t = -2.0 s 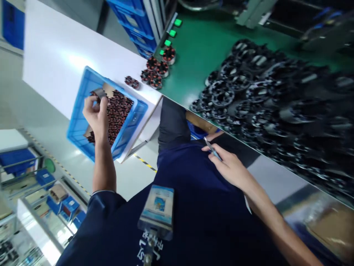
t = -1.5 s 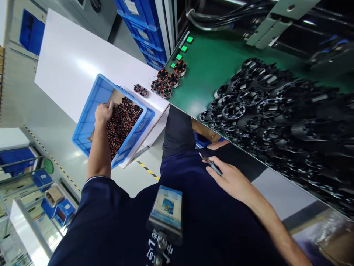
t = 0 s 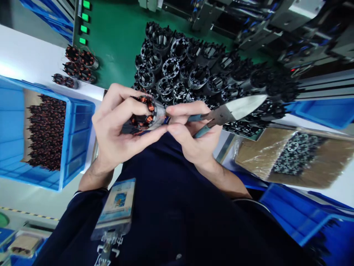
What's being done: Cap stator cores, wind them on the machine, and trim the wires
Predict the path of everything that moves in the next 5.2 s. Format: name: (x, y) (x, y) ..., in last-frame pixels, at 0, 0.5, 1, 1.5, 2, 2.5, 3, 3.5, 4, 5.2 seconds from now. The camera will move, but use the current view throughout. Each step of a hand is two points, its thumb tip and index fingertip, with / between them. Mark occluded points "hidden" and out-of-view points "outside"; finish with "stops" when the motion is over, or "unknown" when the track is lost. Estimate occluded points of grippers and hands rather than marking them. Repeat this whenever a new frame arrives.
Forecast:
teal-handled cutting pliers: (221, 116) (197, 104) (210, 105) (167, 132) (163, 131) (164, 130) (158, 124) (162, 123) (157, 122) (225, 116)
copper-wound stator: (148, 113) (149, 113) (143, 109) (135, 103) (139, 107) (142, 108) (122, 119) (2, 96) hidden hidden
copper-wound stator: (86, 75) (86, 75) (86, 75) (86, 75) (86, 75) (86, 75) (86, 75) (86, 75) (86, 75) (152, 123)
left hand: (154, 124)/(134, 120) (164, 133)/(146, 118) unknown
right hand: (167, 125)/(163, 113) (158, 125)/(163, 124) (180, 139)/(185, 140) (160, 136)/(155, 134) (156, 137)/(147, 129) (157, 138)/(151, 137) (157, 133)/(151, 130) (156, 130)/(155, 128) (151, 130)/(150, 128) (165, 125)/(163, 120)

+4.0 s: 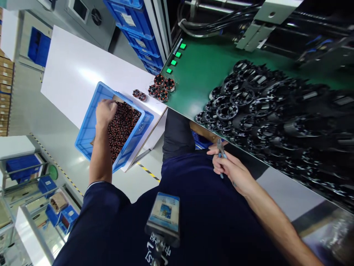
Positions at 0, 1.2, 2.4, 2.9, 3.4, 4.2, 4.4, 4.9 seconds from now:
teal-handled cutting pliers: (221, 151) outside (252, 178) (252, 177) (238, 169) (219, 152) (212, 150) (205, 147)
copper-wound stator: (162, 95) (276, 173) hidden hidden (233, 147) (106, 102) (99, 98) (112, 101)
right hand: (212, 158)/(208, 154) (311, 188)/(274, 168) (241, 181)/(232, 170) (239, 180)/(237, 180) (229, 173)/(221, 172) (211, 156)/(208, 152) (205, 155)/(205, 152) (199, 153)/(198, 151)

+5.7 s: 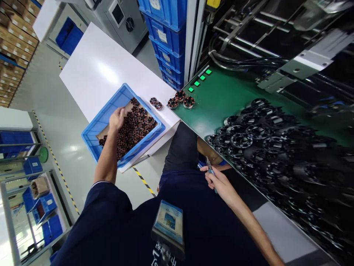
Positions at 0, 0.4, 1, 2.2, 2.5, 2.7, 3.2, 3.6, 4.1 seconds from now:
teal-handled cutting pliers: (211, 170) (170, 152) (135, 132) (195, 156) (246, 191) (281, 205) outside outside outside
copper-wound stator: (189, 103) (189, 103) (189, 103) (189, 103) (188, 99) (211, 108) (316, 213) (327, 221) (308, 213)
left hand: (123, 109)/(125, 110) (123, 118)/(122, 118) (113, 127)/(111, 128) (177, 113)/(177, 103) (190, 107)/(191, 105) (221, 119)/(208, 116) (328, 256)/(348, 230) (329, 265)/(309, 225) (327, 258)/(311, 227)
right hand: (205, 173)/(201, 171) (169, 155)/(166, 154) (139, 133)/(137, 131) (187, 161)/(183, 157) (232, 189)/(227, 185) (266, 197)/(244, 182) (339, 243)/(328, 219) outside/(329, 216) (320, 244)/(298, 230)

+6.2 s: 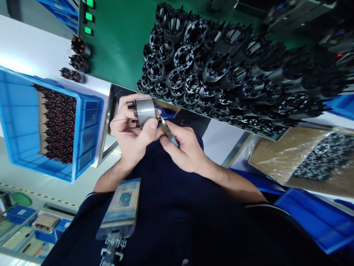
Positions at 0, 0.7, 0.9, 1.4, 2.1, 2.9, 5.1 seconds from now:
teal-handled cutting pliers: (168, 132) (170, 118) (166, 119) (154, 118) (163, 121) (273, 128) (170, 134)
copper-wound stator: hidden (9, 103) (25, 107) (35, 100) hidden hidden hidden
copper-wound stator: (79, 63) (79, 63) (79, 63) (79, 63) (81, 69) (154, 108) hidden
right hand: (161, 138)/(159, 143) (161, 125)/(165, 123) (157, 125)/(162, 123) (145, 124)/(153, 123) (151, 125)/(158, 125) (181, 134)/(173, 117) (159, 140)/(153, 137)

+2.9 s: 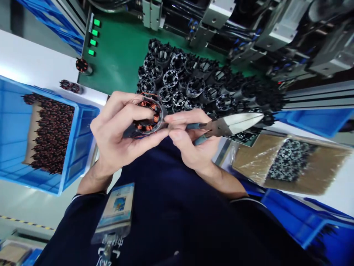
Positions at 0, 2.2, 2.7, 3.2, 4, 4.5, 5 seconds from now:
teal-handled cutting pliers: (220, 127) (161, 137) (158, 133) (158, 135) (141, 136) (143, 140) (166, 124)
copper-wound stator: (148, 115) hidden (139, 118) (7, 118) (33, 120) hidden hidden
copper-wound stator: (84, 66) (84, 66) (84, 66) (84, 66) (84, 66) (86, 73) (106, 100)
right hand: (167, 132)/(162, 122) (152, 143)/(147, 140) (154, 139)/(149, 142) (152, 140)/(152, 142) (135, 140)/(139, 142) (135, 144)/(140, 145) (143, 127)/(140, 124)

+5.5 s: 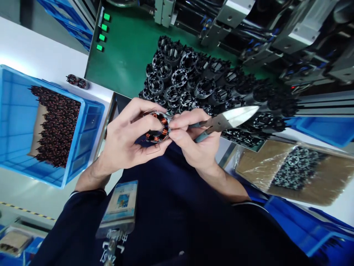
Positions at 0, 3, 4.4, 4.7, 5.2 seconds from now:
teal-handled cutting pliers: (220, 123) (161, 130) (108, 74) (102, 74) (102, 74)
copper-wound stator: (158, 126) hidden (34, 109) hidden hidden
right hand: (168, 133)/(168, 127) (158, 138)/(156, 138) (93, 82)/(104, 67) (92, 98)/(101, 86) unknown

